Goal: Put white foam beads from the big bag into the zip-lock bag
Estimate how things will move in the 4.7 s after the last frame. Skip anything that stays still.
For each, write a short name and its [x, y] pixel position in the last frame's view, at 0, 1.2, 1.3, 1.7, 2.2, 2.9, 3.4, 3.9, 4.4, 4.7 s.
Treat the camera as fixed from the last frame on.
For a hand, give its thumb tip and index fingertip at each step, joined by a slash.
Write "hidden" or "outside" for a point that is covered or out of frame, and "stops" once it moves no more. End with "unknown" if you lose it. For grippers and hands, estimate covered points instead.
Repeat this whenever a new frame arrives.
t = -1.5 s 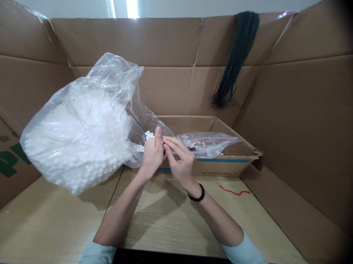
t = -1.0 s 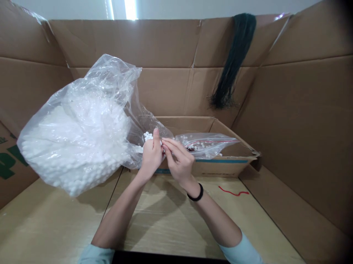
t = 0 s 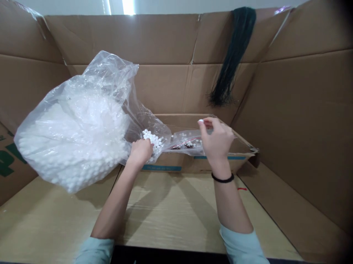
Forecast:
white foam bead: hidden [146, 132] [148, 133] [154, 134] [160, 136] [162, 138] [164, 136] [167, 137] stops
left hand: [153, 142]/[150, 145] [151, 132]/[150, 139] [150, 128]/[149, 139] [155, 125]/[156, 138] [162, 132]/[163, 137] [162, 134]/[166, 135] [164, 136]/[168, 135] [168, 136]/[170, 138] stops

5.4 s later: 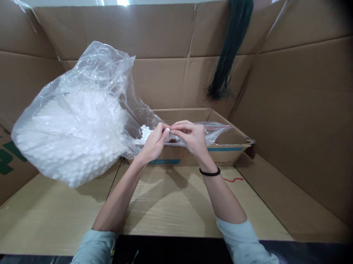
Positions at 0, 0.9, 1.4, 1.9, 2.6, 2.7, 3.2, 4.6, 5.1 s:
white foam bead: [168, 131] [227, 116] hidden hidden hidden hidden hidden hidden hidden
white foam bead: hidden hidden hidden [165, 128] [162, 129] [162, 130] [163, 129] [175, 123] [174, 123]
left hand: [169, 129]/[170, 132] [156, 120]/[154, 134] [157, 129]/[159, 130] [166, 127]/[164, 133] [163, 128]/[163, 129] [164, 129]/[163, 129] [164, 129]/[164, 129] [177, 123]/[176, 123] [174, 124]/[174, 122]
right hand: [169, 131]/[169, 130] [229, 113]/[229, 114] [183, 135]/[182, 143] unknown

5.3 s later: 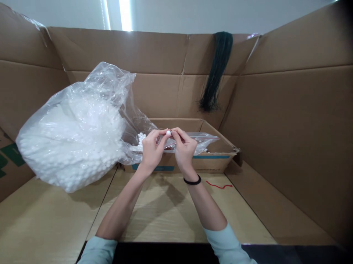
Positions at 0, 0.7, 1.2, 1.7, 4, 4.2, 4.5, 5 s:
shallow cardboard box with blue tape: [178, 149] [178, 149] [178, 149] [178, 149] [176, 150] [178, 154] [180, 158] [181, 161]
big clear bag of white foam beads: [77, 132] [77, 132] [77, 132] [77, 132] [83, 130] [80, 134] [76, 136] [73, 138]
zip-lock bag with red seal: [200, 142] [200, 142] [200, 142] [200, 142] [186, 141] [190, 146] [193, 150] [194, 153]
left hand: [169, 134]/[170, 132] [168, 134]/[168, 132] [167, 132]/[167, 131] [166, 133]/[166, 131] [127, 160]/[126, 157] [126, 163]/[126, 166] [122, 170]/[121, 173] [121, 174]/[120, 179]
right hand: [174, 131]/[169, 134] [173, 132]/[167, 133] [170, 133]/[166, 129] [169, 133]/[164, 131] [190, 159]/[198, 153] [194, 165]/[202, 159] [197, 171]/[204, 164] [199, 172]/[207, 168]

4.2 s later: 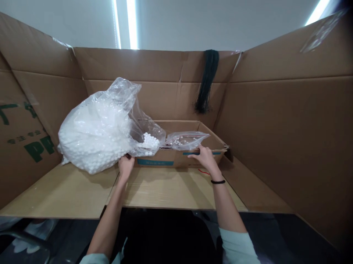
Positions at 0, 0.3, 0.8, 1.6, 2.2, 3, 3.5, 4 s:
white foam bead: hidden hidden hidden hidden [158, 133] [166, 130] [169, 129] [170, 127]
left hand: [133, 154]/[133, 157] [130, 159]/[129, 162] [131, 161]/[129, 166] [149, 141]/[152, 140] [163, 132]/[158, 136] [168, 130]/[169, 130] [170, 129]/[173, 127] [167, 130]/[173, 124]
right hand: [189, 155]/[195, 150] [191, 159]/[197, 154] [192, 160]/[199, 157] [171, 149]/[169, 151] [176, 143]/[176, 148] [175, 136]/[174, 137] [172, 129]/[171, 130] [171, 128]/[171, 127]

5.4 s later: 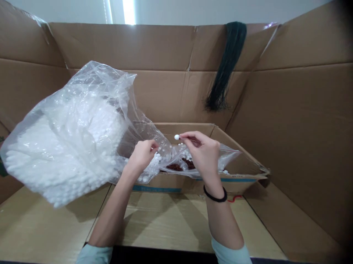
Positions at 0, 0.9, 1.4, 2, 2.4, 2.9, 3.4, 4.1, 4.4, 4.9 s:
white foam bead: hidden hidden [163, 140] [170, 146] [171, 143] [172, 142] [171, 142] [170, 139] [174, 139] [177, 151]
left hand: [157, 149]/[160, 149] [149, 154]/[151, 153] [165, 142]/[164, 139] [172, 148]/[171, 143] [173, 147]/[173, 140] [173, 145]/[174, 138] [172, 145]/[172, 136] [170, 143]/[170, 135] [170, 143]/[166, 128] [170, 144]/[162, 140]
right hand: [183, 138]/[178, 138] [181, 161]/[171, 165] [177, 161]/[171, 163] [185, 158]/[179, 159] [179, 147]/[177, 147] [178, 144]/[177, 146] [175, 142]/[176, 142] [174, 140]/[174, 141] [179, 140]/[176, 143] [187, 149]/[179, 152]

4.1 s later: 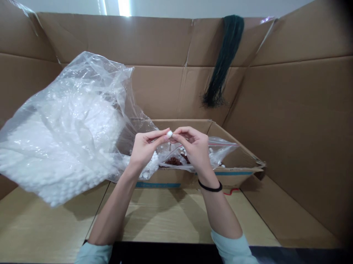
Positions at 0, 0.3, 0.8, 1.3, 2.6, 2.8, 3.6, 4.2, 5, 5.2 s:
white foam bead: [170, 133] [173, 134] [177, 146] hidden hidden hidden hidden hidden hidden hidden
white foam bead: hidden hidden [162, 136] [168, 137] [169, 134] [168, 133] [168, 133] [166, 133] [180, 135] hidden
left hand: [170, 138]/[169, 129] [170, 137]/[166, 123] [169, 139]/[162, 135] [171, 139]/[170, 133] [172, 139]/[169, 131] [171, 137]/[168, 131] [170, 137]/[166, 129] [169, 137]/[166, 130] [155, 152]/[156, 140] [152, 158]/[149, 159]
right hand: [173, 135]/[174, 135] [179, 135]/[176, 138] [186, 144]/[179, 147] [177, 139]/[175, 139] [177, 134]/[171, 133] [175, 134]/[170, 131] [174, 133]/[170, 131] [172, 135]/[166, 132] [181, 137]/[176, 133] [181, 140]/[175, 137]

